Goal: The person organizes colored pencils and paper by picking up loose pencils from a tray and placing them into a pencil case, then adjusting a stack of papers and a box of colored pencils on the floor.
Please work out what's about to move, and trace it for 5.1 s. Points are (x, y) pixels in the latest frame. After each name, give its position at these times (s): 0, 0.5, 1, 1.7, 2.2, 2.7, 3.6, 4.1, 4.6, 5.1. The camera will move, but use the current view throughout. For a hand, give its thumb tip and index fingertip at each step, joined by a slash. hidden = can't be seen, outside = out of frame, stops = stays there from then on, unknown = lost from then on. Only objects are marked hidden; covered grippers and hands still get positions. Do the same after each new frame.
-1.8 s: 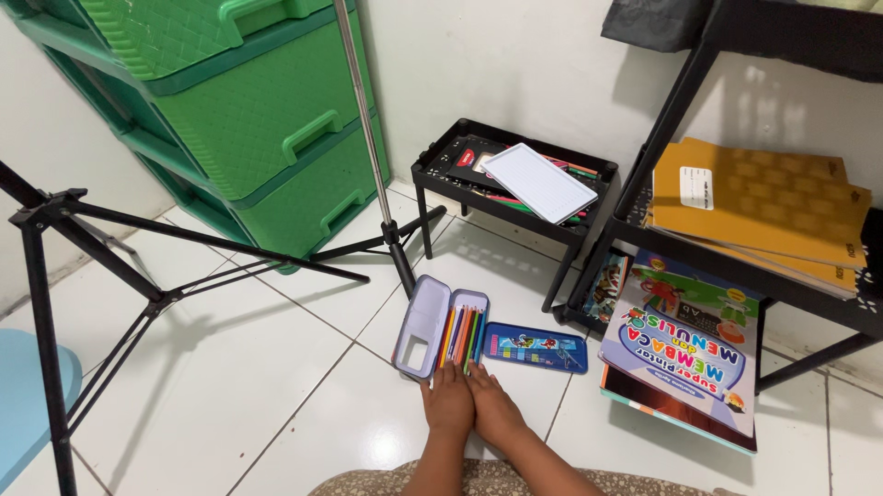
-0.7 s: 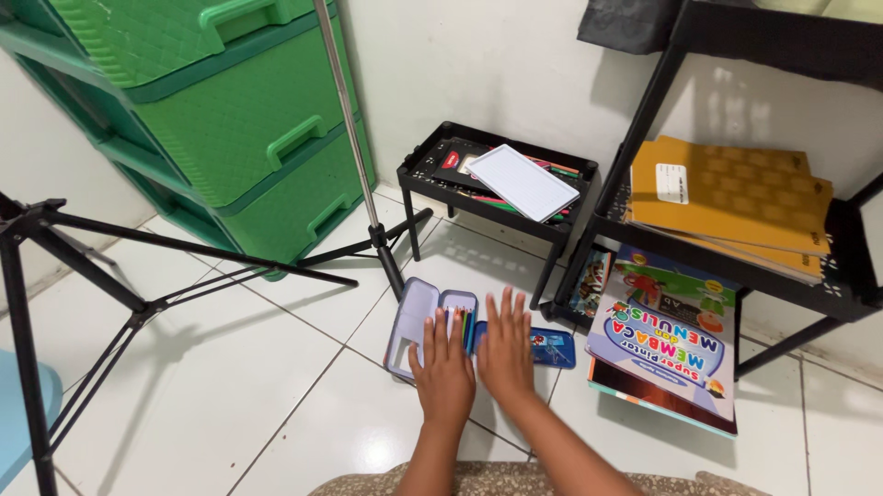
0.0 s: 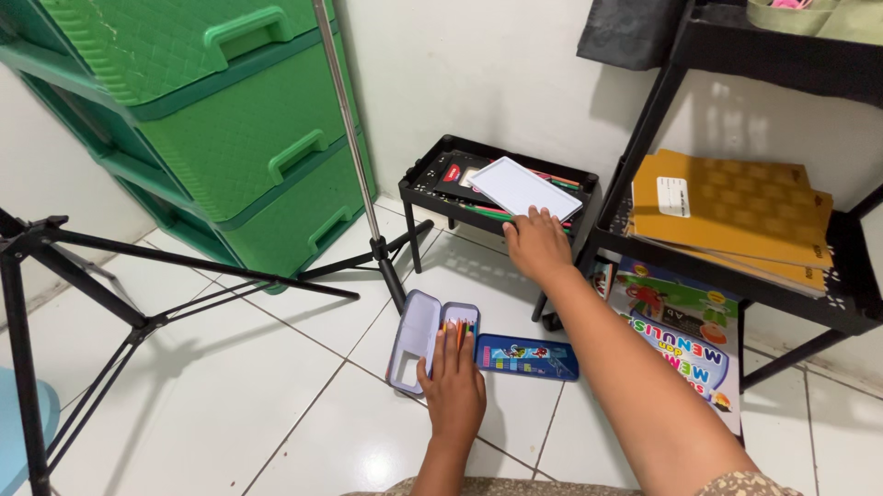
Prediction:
white ribbed plastic tray: (524, 190) (526, 189) (526, 192) (487, 191) (483, 334) (485, 354) (486, 360) (478, 358) (524, 362) (520, 369)
left hand: (472, 368)/(466, 335) (472, 369)/(466, 335) (472, 369)/(465, 335) (469, 373)/(463, 335) (473, 382)/(475, 354) (464, 397)/(472, 385) (456, 380)/(437, 357) (445, 386)/(440, 364) (485, 405)/(487, 383) (479, 403)/(486, 382)
right hand: (507, 226)/(514, 220) (517, 219)/(522, 221) (527, 227)/(528, 208) (517, 228)/(511, 219) (515, 367)/(507, 359) (520, 387)/(511, 378) (511, 392)/(501, 387) (500, 391)/(501, 361) (549, 394)/(548, 366) (537, 395)/(534, 365)

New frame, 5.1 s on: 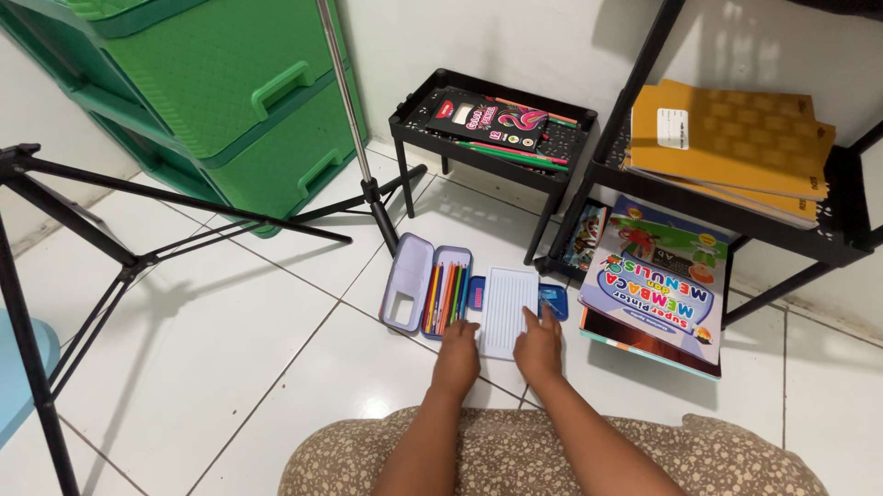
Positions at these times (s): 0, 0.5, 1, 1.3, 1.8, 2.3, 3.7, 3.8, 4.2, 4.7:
dark green pencil: (521, 157) (521, 157) (521, 157) (521, 157) (521, 157) (502, 156) (498, 246) (486, 262) (464, 284) (470, 271)
pink pencil: (520, 152) (520, 152) (520, 152) (520, 152) (520, 152) (501, 149) (479, 250) (466, 265) (455, 269) (443, 282)
left hand: (469, 344)/(476, 324) (464, 351)/(464, 333) (466, 336)/(466, 313) (466, 328)/(464, 308) (466, 325)/(465, 307) (466, 325)/(466, 307) (465, 315)/(469, 302) (468, 306)/(470, 294) (467, 300)/(466, 293) (448, 295)/(453, 293)
right hand: (524, 336)/(523, 309) (486, 360)/(479, 331) (480, 290)/(475, 263) (510, 184)/(513, 154) (547, 161)/(537, 142) (526, 176)/(532, 150) (502, 272)/(503, 267) (489, 289)/(488, 286) (471, 305)/(470, 297) (472, 301)/(468, 291)

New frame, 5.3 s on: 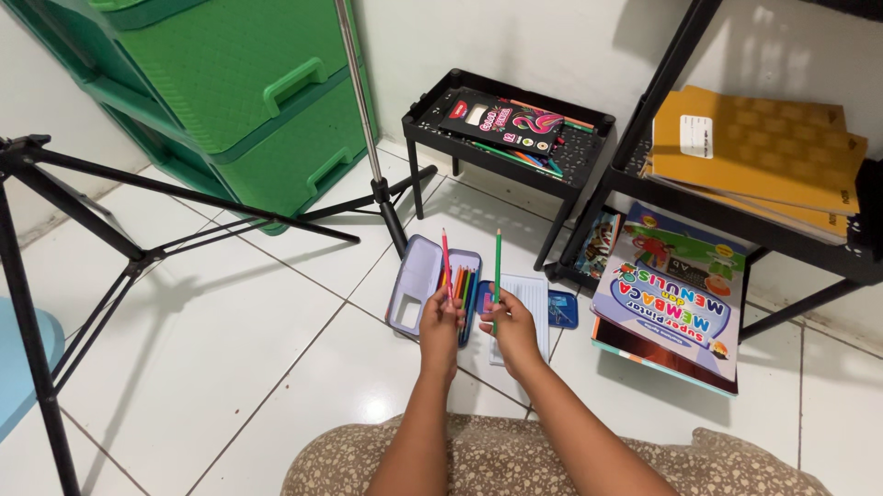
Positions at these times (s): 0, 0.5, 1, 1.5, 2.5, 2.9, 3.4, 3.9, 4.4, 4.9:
dark green pencil: (497, 278) (488, 283) (481, 279) (485, 273) (433, 278) (457, 292) (511, 306) (502, 314) stops
pink pencil: (447, 271) (448, 296) stops
left hand: (451, 302)/(450, 287) (446, 336)/(449, 313) (448, 344)/(448, 318) (448, 344)/(449, 318) (440, 292)/(440, 294) (462, 310)/(460, 303) (485, 344)/(479, 332) (494, 356)/(485, 339) (490, 351)/(490, 335) (436, 343)/(437, 326)
right hand: (495, 306)/(490, 288) (490, 313)/(492, 289) (484, 316)/(492, 284) (482, 315)/(494, 284) (497, 314)/(494, 291) (500, 315)/(495, 300) (497, 331)/(502, 327) (494, 338)/(506, 323) (495, 337)/(500, 323) (487, 356)/(461, 329)

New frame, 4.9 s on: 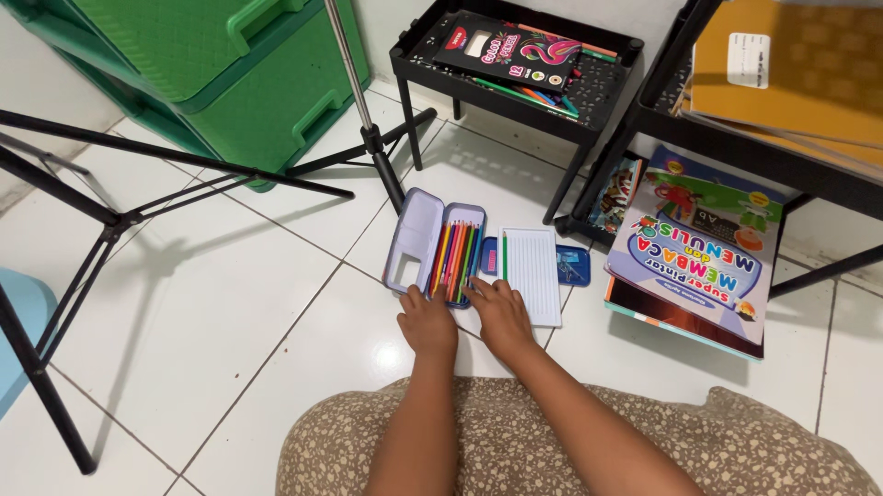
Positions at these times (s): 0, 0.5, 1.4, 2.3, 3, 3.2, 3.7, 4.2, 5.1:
left hand: (440, 303)/(440, 285) (441, 303)/(447, 285) (446, 302)/(452, 291) stops

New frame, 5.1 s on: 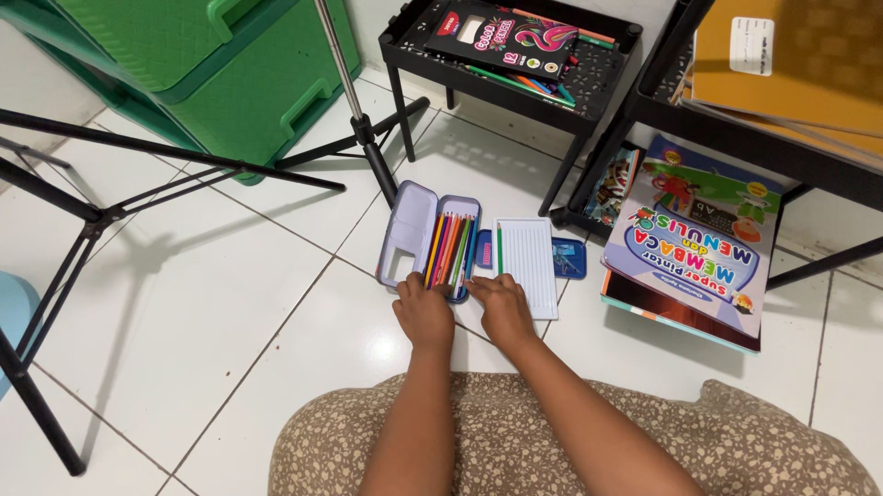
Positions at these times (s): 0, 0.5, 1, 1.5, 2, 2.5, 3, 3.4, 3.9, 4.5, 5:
light green pencil: (461, 254) (461, 254) (463, 253) (469, 236) (515, 244) (508, 265) stops
left hand: (441, 296)/(449, 287) (455, 297)/(453, 290) (460, 287)/(447, 288) (467, 274)/(460, 274) (496, 286)/(491, 277) (501, 310)/(488, 278) (498, 308)/(492, 278) (496, 306)/(493, 279) (493, 304)/(493, 280) (491, 303)/(493, 281) (453, 292)/(459, 281)
right hand: (494, 305)/(467, 283) (493, 304)/(466, 282) (489, 305)/(468, 284) (493, 286)/(478, 263) (505, 267)/(510, 262) (509, 285)/(515, 277) (511, 285)/(510, 278) (506, 294)/(510, 280) (509, 296)/(511, 280) (507, 295)/(512, 280) (510, 297)/(490, 277)

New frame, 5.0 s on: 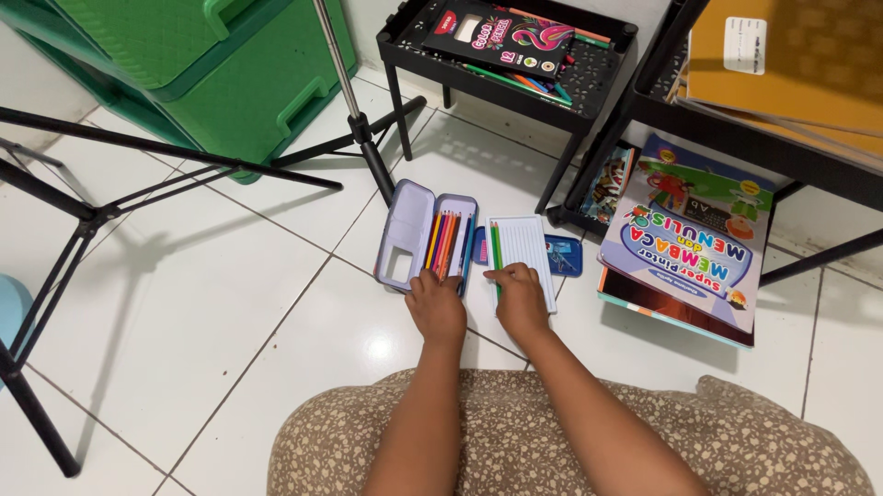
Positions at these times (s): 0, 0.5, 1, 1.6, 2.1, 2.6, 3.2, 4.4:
left hand: (450, 289)/(456, 278) (445, 287)/(447, 281) (434, 293)/(427, 273) (434, 296)/(428, 278) (436, 294)/(428, 273) (468, 264)/(465, 231) (472, 265)/(470, 238) (469, 265)/(468, 241)
right hand: (507, 295)/(487, 275) (507, 293)/(483, 276) (500, 300)/(468, 278) (500, 302)/(467, 277) (497, 302)/(467, 279) (502, 252)/(500, 215) (516, 104)/(530, 78) (526, 114)/(532, 100)

